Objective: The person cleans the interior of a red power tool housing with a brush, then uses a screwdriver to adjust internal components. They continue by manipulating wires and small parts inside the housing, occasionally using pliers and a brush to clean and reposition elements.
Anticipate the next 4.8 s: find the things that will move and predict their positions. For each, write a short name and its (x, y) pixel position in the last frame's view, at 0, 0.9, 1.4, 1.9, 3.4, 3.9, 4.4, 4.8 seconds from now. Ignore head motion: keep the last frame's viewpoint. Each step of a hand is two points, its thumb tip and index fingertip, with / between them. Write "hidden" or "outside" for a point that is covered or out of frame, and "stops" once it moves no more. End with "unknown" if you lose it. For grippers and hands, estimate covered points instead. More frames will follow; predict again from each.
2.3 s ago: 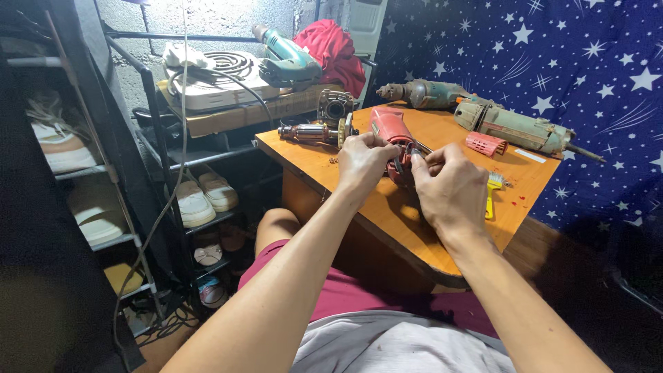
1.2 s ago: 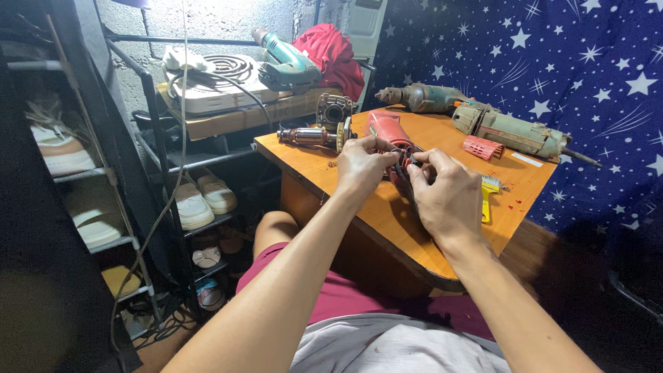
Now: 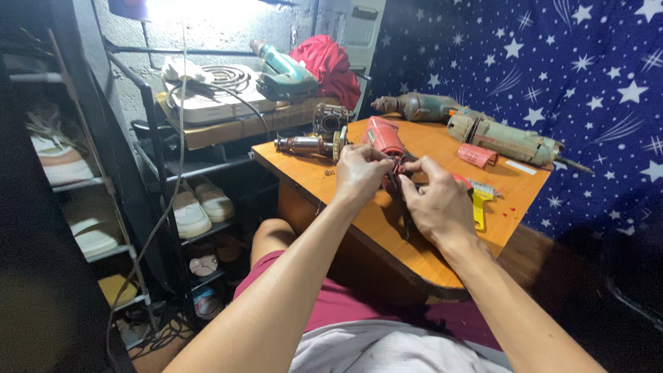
small black switch: hidden (411, 169) (410, 169) (422, 177) (417, 166) stops
left hand: (390, 163)/(383, 161) (393, 166)/(384, 165) (392, 168)/(384, 166) (392, 168)/(384, 168) (394, 159)/(385, 156) (394, 162)/(398, 146) (387, 162)/(390, 155) (392, 166)/(389, 159)
right hand: (402, 176)/(406, 170) (414, 175)/(427, 170) (410, 175)/(421, 178) (431, 176)/(430, 168) (418, 171)/(428, 175) (415, 170)/(421, 166) (413, 175)/(421, 175) (414, 177)/(419, 173)

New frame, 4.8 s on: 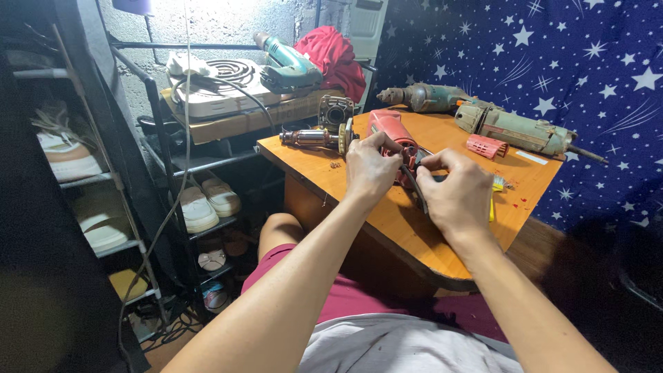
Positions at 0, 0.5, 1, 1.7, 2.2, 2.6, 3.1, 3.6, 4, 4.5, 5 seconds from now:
small black switch: (422, 157) (421, 157) (421, 159) (420, 163) hidden hidden hidden hidden hidden (419, 162) (443, 161)
right hand: (421, 167)/(427, 162) (420, 163)/(428, 156) (420, 163)/(424, 161) (424, 163)/(424, 154) (425, 161)/(425, 151) (418, 152)/(415, 146) (412, 145)/(415, 144) (412, 147)/(416, 147) (412, 153)/(413, 151) (405, 171)/(412, 149) (439, 150)/(439, 145)

